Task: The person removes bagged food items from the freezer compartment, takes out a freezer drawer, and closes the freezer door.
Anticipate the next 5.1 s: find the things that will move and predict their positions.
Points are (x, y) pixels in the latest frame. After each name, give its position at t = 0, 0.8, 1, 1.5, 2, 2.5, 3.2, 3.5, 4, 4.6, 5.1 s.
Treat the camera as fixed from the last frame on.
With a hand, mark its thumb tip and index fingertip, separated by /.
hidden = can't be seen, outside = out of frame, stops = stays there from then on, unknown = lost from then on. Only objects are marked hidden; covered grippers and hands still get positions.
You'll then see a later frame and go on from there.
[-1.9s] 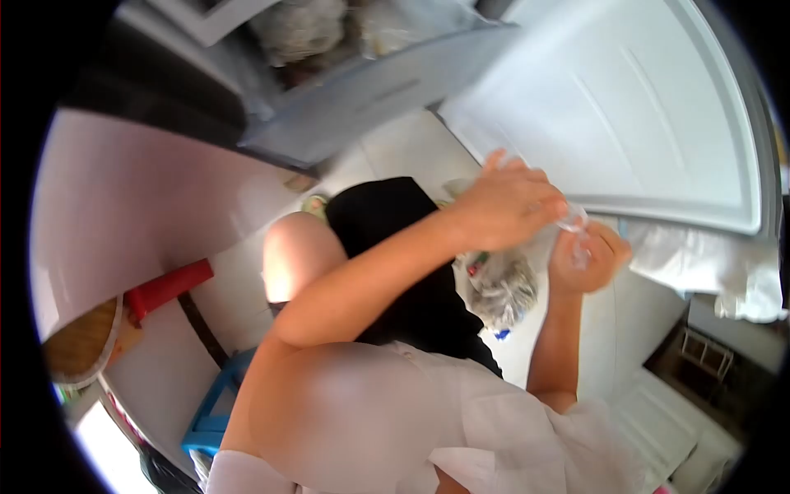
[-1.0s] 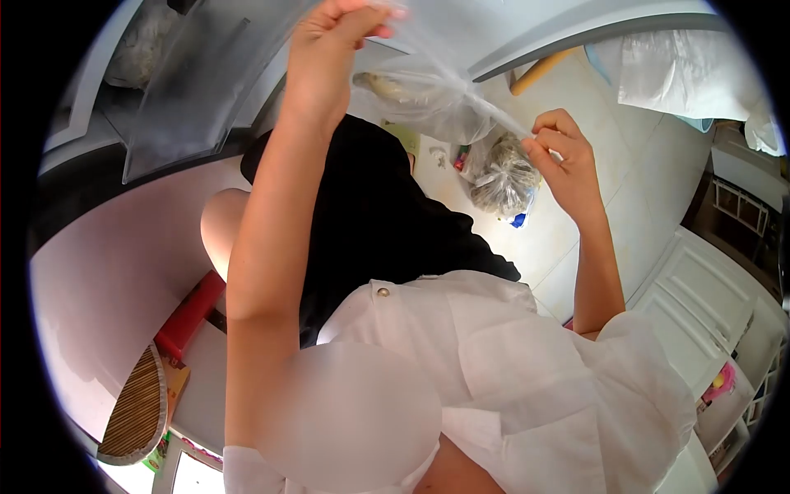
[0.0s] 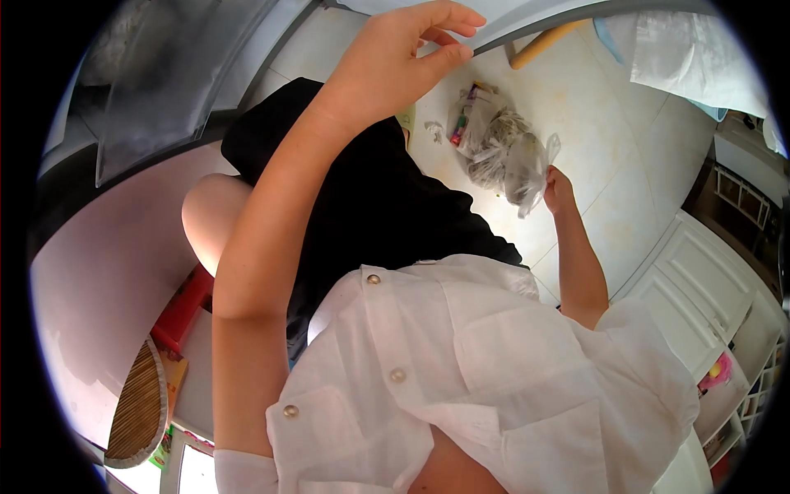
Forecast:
clear plastic bag of pale yellowish food: (527, 173) (535, 155) (525, 158) (505, 150) (501, 144) (473, 156) stops
left hand: (467, 49)/(475, 29) (437, 38)/(439, 14) (431, 47)/(439, 18) (422, 41)/(428, 9) (417, 51)/(422, 21) (363, 35)/(363, 9) (210, 26)/(184, 5) (203, 28)/(175, 0) (205, 27)/(183, 2) (209, 37)/(184, 8) (214, 41)/(185, 11)
right hand: (547, 175)/(544, 165) (536, 162)/(540, 159) (515, 164)/(533, 169) (502, 162)/(546, 174) (487, 168)/(537, 156) (481, 67)/(483, 29) outside outside outside outside unknown

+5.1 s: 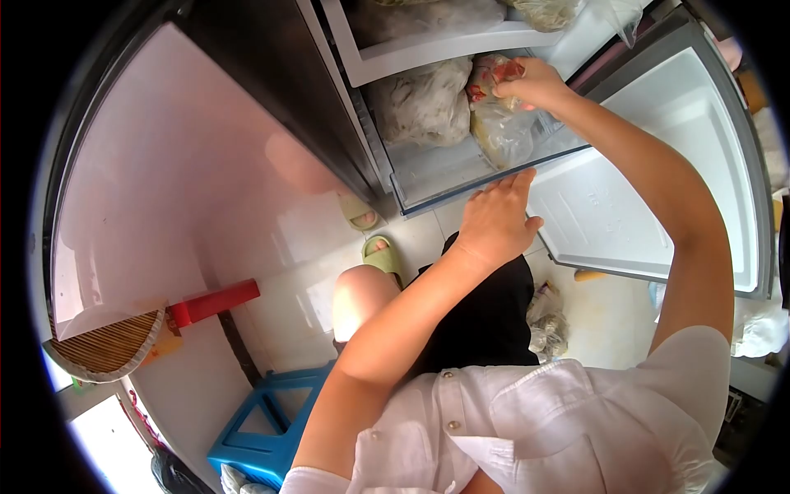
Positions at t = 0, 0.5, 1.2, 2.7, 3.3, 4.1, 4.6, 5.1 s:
red-printed plastic bag of food: (496, 84) (518, 123) (607, 151) (626, 251) (618, 252) (592, 268) (613, 265) (591, 281)
left hand: (535, 220)/(527, 172) (537, 223)/(524, 168) (580, 207)/(570, 163) (604, 216)/(615, 236) (622, 262)/(612, 242) (623, 261)/(638, 240) (617, 268)/(612, 252) (603, 259)/(577, 243)
right hand: (498, 91)/(504, 80) (547, 93)/(546, 98) (662, 199)/(643, 177) (624, 308)/(638, 280) (607, 313)/(641, 288) (601, 329)/(631, 337) (611, 319)/(630, 299) (602, 324)/(599, 304)

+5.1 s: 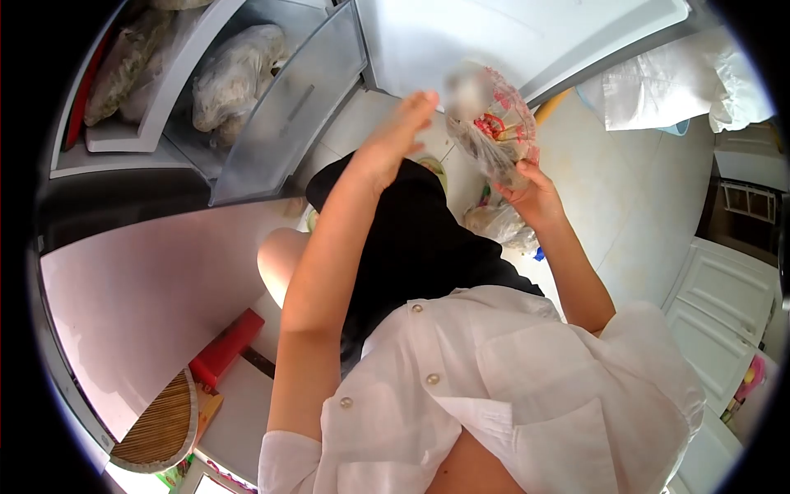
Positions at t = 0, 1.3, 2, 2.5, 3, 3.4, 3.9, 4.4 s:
red-printed plastic bag of food: (494, 126) (540, 171) (518, 167) stops
knotted white plastic bag of pale food: (237, 74) (237, 74) (237, 74) (214, 104) (208, 95) (209, 123) (160, 142) (160, 142)
left hand: (431, 92)/(423, 98) (397, 96)/(396, 92) (350, 80)/(358, 62) (331, 82)/(333, 61) (326, 86)/(331, 67) (325, 84)/(332, 67) (337, 87)/(344, 67) (318, 82)/(332, 68)
right hand: (522, 162)/(513, 143) (546, 168)/(538, 164) (227, 106)/(194, 85) (227, 105)/(186, 120) (263, 48)/(242, 81) (252, 86)/(245, 85) (229, 81)/(209, 77) (188, 95)/(188, 83)

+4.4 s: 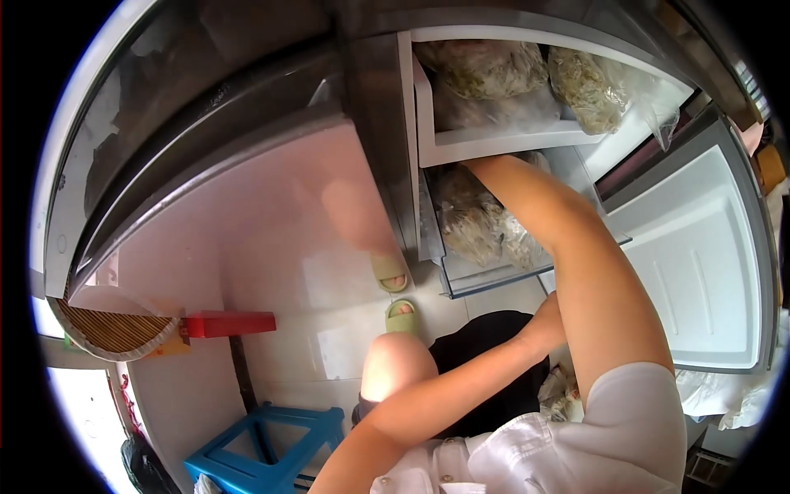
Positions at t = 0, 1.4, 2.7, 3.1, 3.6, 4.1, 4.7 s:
clear plastic bag of dark brown food: hidden (509, 202) (609, 187) (589, 178) (585, 181) (565, 210) (580, 225)
left hand: (600, 307)/(599, 292) (591, 300)/(594, 277) (594, 281)/(588, 209) (593, 245)/(554, 190) (596, 243)/(569, 203) (531, 204)/(541, 192) (524, 202)/(554, 189)
right hand: (442, 133)/(447, 122) (527, 175)/(518, 179) (583, 218)/(581, 183) (616, 181)/(601, 162) (617, 185)/(603, 165) (622, 214)/(597, 174) (610, 252)/(607, 230)

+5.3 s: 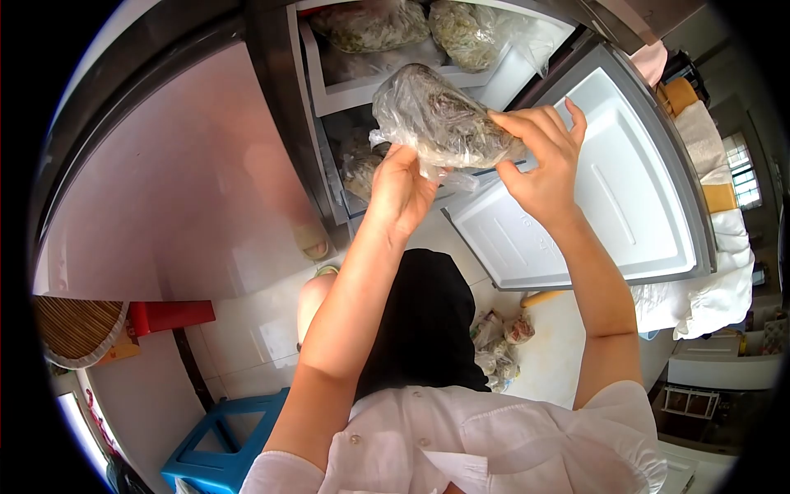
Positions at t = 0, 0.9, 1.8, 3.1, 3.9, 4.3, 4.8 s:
clear plastic bag of dark brown food: (444, 120) (453, 128) (528, 269) (568, 365) (557, 364) (549, 365) (548, 370)
left hand: (417, 139)/(427, 123) (431, 143)/(435, 121) (533, 251)/(530, 249) (540, 352)/(540, 321) (565, 345)/(566, 341) (554, 350)/(557, 342) (557, 364)/(553, 350)
right hand: (505, 151)/(495, 122) (511, 163)/(518, 123) (560, 281)/(541, 264) (631, 366)/(619, 363) (575, 361)/(577, 355) (563, 364)/(567, 355) (575, 370)/(571, 365)

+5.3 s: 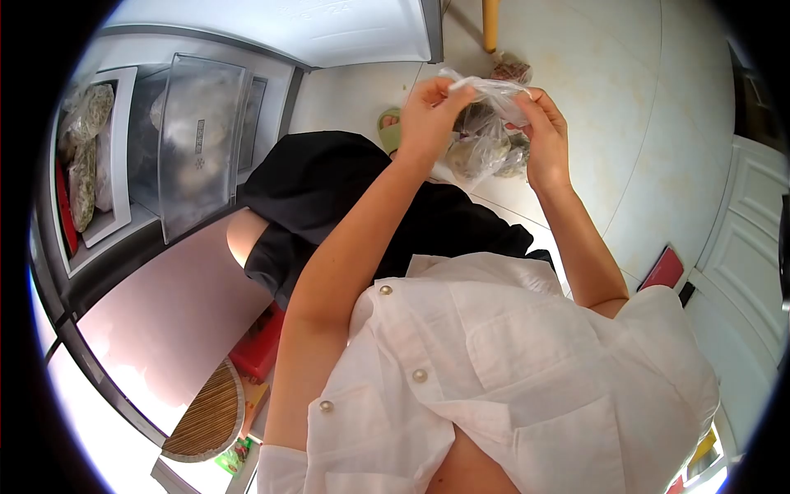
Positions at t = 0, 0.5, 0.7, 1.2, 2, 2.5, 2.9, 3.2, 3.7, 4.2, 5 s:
clear plastic bag of dark brown food: (481, 116) (474, 120) (470, 118) (491, 107) (486, 93) (490, 79) (498, 83) (494, 86) (489, 89) (484, 95) (474, 63)
left hand: (463, 88)/(461, 92) (430, 79)/(435, 87) (427, 74)/(435, 82) (469, 68)/(464, 53) (452, 61)/(447, 31) (394, 50)/(396, 14) (368, 50)/(380, 16) (360, 48)/(378, 18) (360, 52)/(374, 24) (427, 48)/(422, 13) outside
right hand: (523, 96)/(513, 99) (527, 105)/(515, 103) (531, 106)/(520, 103) (560, 129)/(550, 119) (581, 150)/(576, 146) (600, 150)/(592, 108) (593, 154)/(596, 102) (591, 155)/(596, 100) (583, 163)/(592, 102) (588, 164)/(581, 108) (471, 126)/(469, 100)

